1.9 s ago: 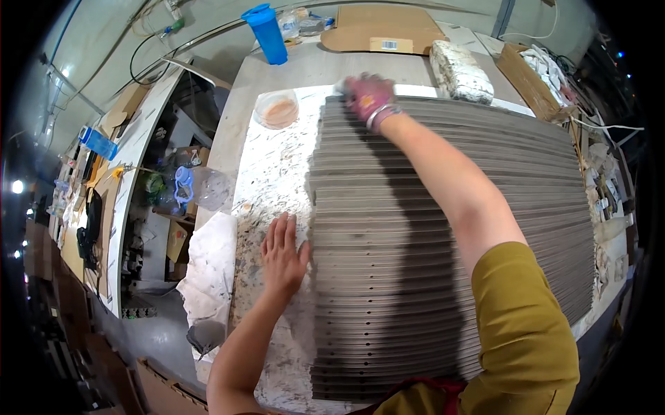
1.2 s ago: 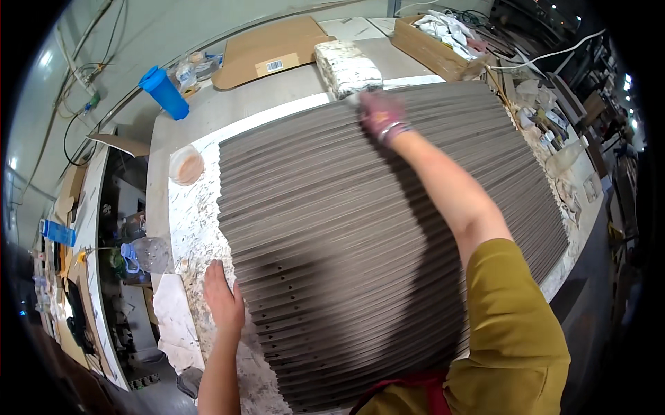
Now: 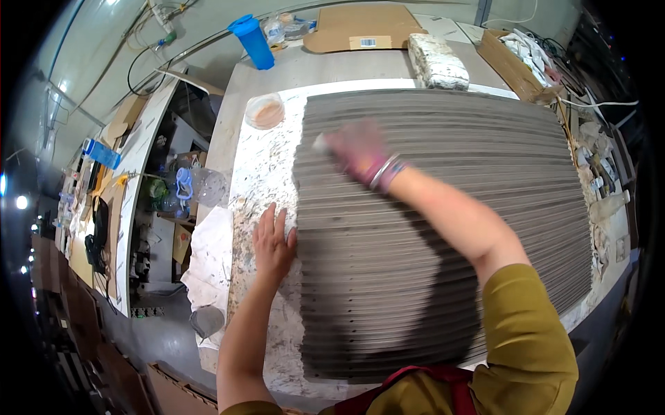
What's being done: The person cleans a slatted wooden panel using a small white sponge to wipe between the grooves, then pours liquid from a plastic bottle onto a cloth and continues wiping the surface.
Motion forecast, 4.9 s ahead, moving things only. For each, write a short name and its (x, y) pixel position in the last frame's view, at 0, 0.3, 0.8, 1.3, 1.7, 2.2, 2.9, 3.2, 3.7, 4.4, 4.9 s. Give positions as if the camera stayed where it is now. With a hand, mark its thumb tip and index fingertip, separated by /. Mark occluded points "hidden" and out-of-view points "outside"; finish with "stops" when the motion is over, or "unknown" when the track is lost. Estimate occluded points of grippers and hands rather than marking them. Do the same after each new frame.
small white sponge: (323, 143) (289, 164) (408, 100) (341, 135) (486, 134) (444, 123) (315, 175) (342, 167) (456, 158) (320, 210) (341, 175)
left hand: (289, 233)/(281, 211) (294, 230)/(283, 210) (296, 228)/(285, 209) (297, 225)/(286, 206) (295, 226)/(287, 207) (290, 229)/(282, 209) (294, 227)/(282, 208) (296, 225)/(283, 206) (293, 224)/(282, 204) (276, 274)/(260, 253) (288, 329)/(276, 309)
right hand: (338, 158)/(329, 145) (304, 160)/(306, 149) (418, 112)/(415, 101) (357, 146)/(352, 137) (489, 149)/(490, 136) (447, 141)/(447, 129) (336, 190)/(330, 177) (357, 186)/(344, 167) (461, 176)/(460, 160) (342, 223)/(330, 206) (353, 191)/(348, 177)

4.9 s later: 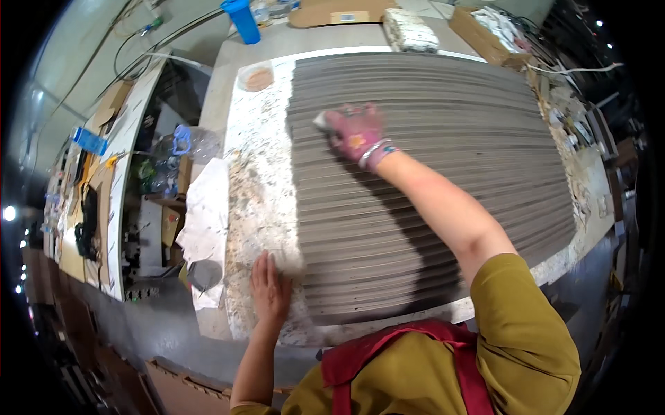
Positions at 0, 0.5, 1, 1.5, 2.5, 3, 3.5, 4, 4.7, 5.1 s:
small white sponge: (323, 120) (420, 112) (283, 187) (364, 150) (325, 123) (318, 183) (292, 223) (327, 176) (395, 173) (359, 200)
left hand: (284, 279)/(271, 258) (281, 282)/(268, 260) (287, 279)/(270, 256) (281, 280)/(267, 257) (279, 281)/(267, 260) (282, 279)/(269, 259) (285, 275)/(269, 256) (279, 274)/(263, 255) (281, 269)/(263, 251) (325, 308)/(295, 287)
right hand: (335, 133)/(330, 122) (428, 128)/(428, 109) (303, 194)/(292, 178) (376, 166)/(375, 147) (339, 139)/(337, 127) (340, 196)/(332, 179) (312, 236)/(300, 217) (345, 186)/(344, 174) (406, 190)/(407, 171) (374, 213)/(368, 195)

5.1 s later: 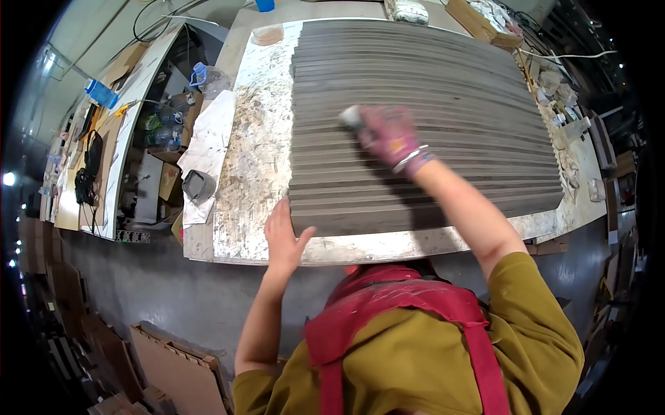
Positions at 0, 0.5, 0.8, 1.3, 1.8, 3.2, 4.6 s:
small white sponge: (351, 116) (281, 159) (287, 167) (355, 155) (336, 150) (311, 201) (381, 156)
right hand: (363, 129)/(359, 113) (298, 162)/(293, 149) (306, 173)/(299, 156) (371, 175)/(367, 152) (353, 165)/(347, 147) (333, 217)/(321, 200) (394, 177)/(390, 155)

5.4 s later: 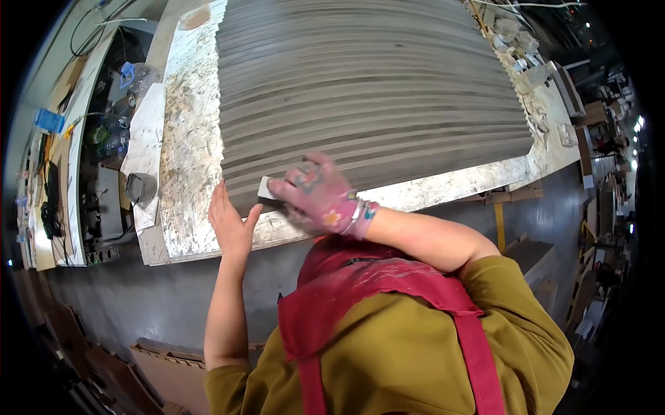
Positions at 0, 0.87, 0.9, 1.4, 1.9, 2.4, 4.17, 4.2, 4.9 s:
small white sponge: (268, 190) (342, 152) (328, 165) (237, 183) (259, 165) (333, 135) (489, 110) (470, 119) (512, 95)
left hand: (259, 207)/(222, 184) (256, 211)/(219, 187) (256, 211)/(220, 187) (259, 210)/(221, 188) (256, 212)/(220, 188) (247, 214)/(216, 189) (376, 191)/(377, 187) stops
right hand: (299, 207)/(288, 185) (368, 175)/(365, 146) (354, 186)/(347, 156) (265, 190)/(250, 176) (270, 166)/(273, 159) (357, 155)/(354, 128) (497, 136)/(500, 122) (479, 138)/(479, 120) (514, 105)/(516, 94)

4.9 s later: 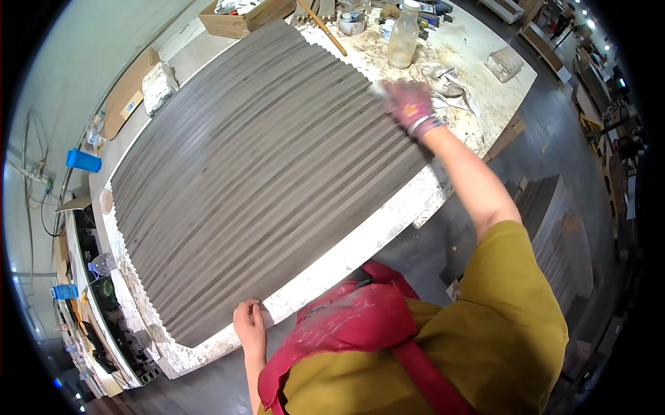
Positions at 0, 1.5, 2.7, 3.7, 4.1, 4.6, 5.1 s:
small white sponge: (378, 90) (321, 83) (274, 57) (252, 71) (245, 64) (165, 254) (183, 221)
left hand: (255, 307)/(256, 304) (193, 366)/(192, 366) (195, 361)/(189, 367) (191, 366)/(191, 370) (192, 360)/(189, 360) (191, 357)/(190, 357) (189, 352)/(186, 356)
right hand: (388, 102)/(384, 85) (334, 88)/(325, 74) (279, 62)/(281, 53) (264, 72)/(262, 67) (252, 68)/(249, 55) (180, 250)/(166, 244) (197, 223)/(183, 212)

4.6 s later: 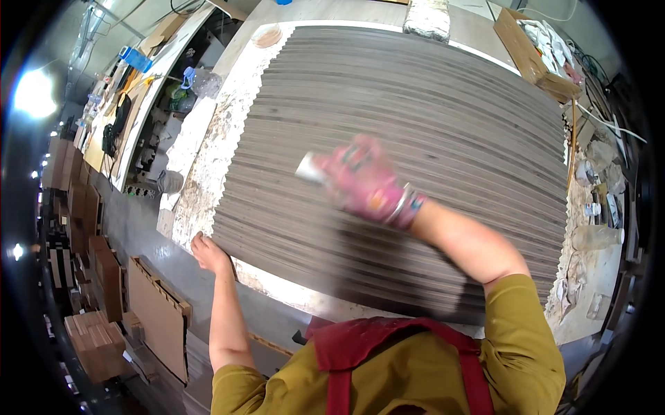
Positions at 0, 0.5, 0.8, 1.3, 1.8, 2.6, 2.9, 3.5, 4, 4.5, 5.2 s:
small white sponge: (311, 168) (378, 177) (331, 135) (448, 128) (249, 82) (358, 28) (325, 26) (313, 25) (300, 33) (279, 46) (346, 37)
left hand: (203, 239)/(200, 234) (206, 235)/(198, 231) (193, 233)/(181, 222) (241, 119)/(238, 108) (247, 117)/(245, 110) (249, 121)/(247, 113) stops
right hand: (332, 185)/(322, 161) (390, 198)/(388, 171) (340, 153)/(343, 129) (450, 147)/(455, 127) (246, 84)/(259, 81) (357, 39)/(359, 34) (331, 32)/(333, 29) (321, 34)/(323, 25) (307, 36)/(308, 33) (289, 36)/(294, 37) (354, 46)/(355, 40)

